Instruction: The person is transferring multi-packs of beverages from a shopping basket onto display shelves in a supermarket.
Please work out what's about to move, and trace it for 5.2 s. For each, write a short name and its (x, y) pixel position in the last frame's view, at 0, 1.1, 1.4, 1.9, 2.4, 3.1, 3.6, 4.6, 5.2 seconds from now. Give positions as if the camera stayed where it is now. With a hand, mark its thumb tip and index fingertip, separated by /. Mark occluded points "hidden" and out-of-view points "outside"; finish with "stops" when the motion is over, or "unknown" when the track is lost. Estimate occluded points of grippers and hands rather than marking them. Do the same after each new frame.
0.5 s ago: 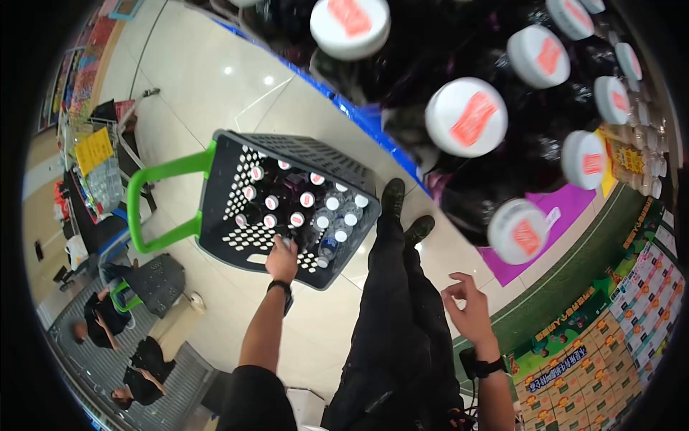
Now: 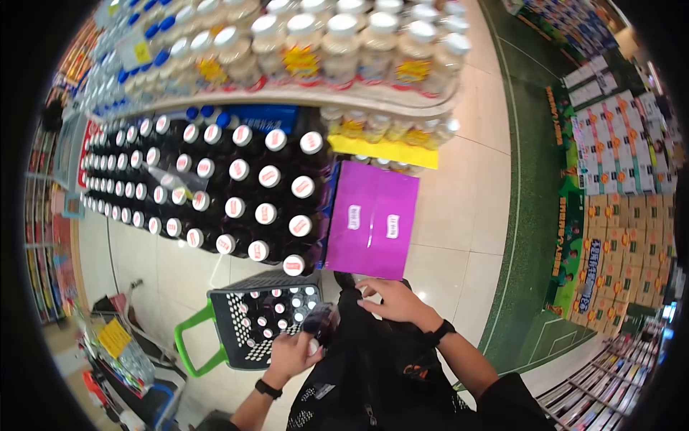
dark purple drink bottle with white cap: (319, 326) (403, 225) (398, 224) (393, 213) (356, 188) (340, 182) (340, 184) (346, 175) (346, 175)
left hand: (323, 340)/(310, 328) (438, 223)/(426, 212) (421, 219)/(412, 205) (396, 238)/(379, 226) (373, 207)/(340, 202) (356, 190)/(325, 186) (353, 202)/(319, 194) (342, 358)/(335, 361) (286, 330)/(277, 334)
right hand: (362, 298)/(360, 281) (416, 233)/(414, 203) (406, 231)/(404, 206) (397, 220)/(394, 193) (347, 197)/(357, 173) (331, 190)/(320, 164) (329, 196)/(324, 166) (393, 261)/(392, 253) (352, 293)/(352, 285)

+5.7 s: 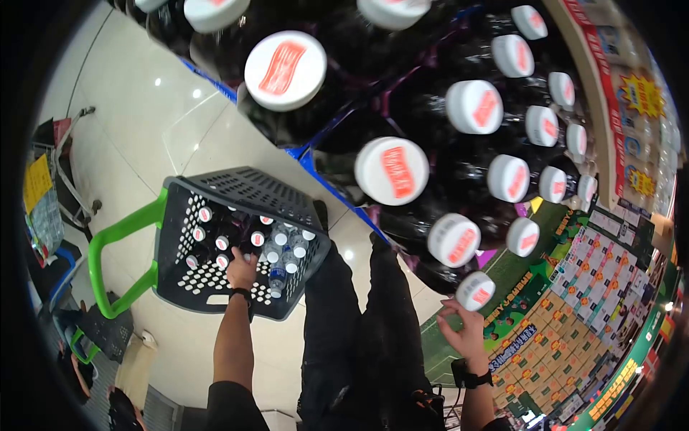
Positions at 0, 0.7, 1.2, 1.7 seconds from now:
dark purple drink bottle with white cap: (247, 250) outside (596, 342) (588, 281)
left hand: (253, 252)/(238, 250) outside (620, 366)/(630, 360) (615, 306)/(626, 293)
right hand: (443, 316)/(447, 302) (552, 410)/(573, 390) (591, 371)/(622, 329) (598, 307)/(618, 274)

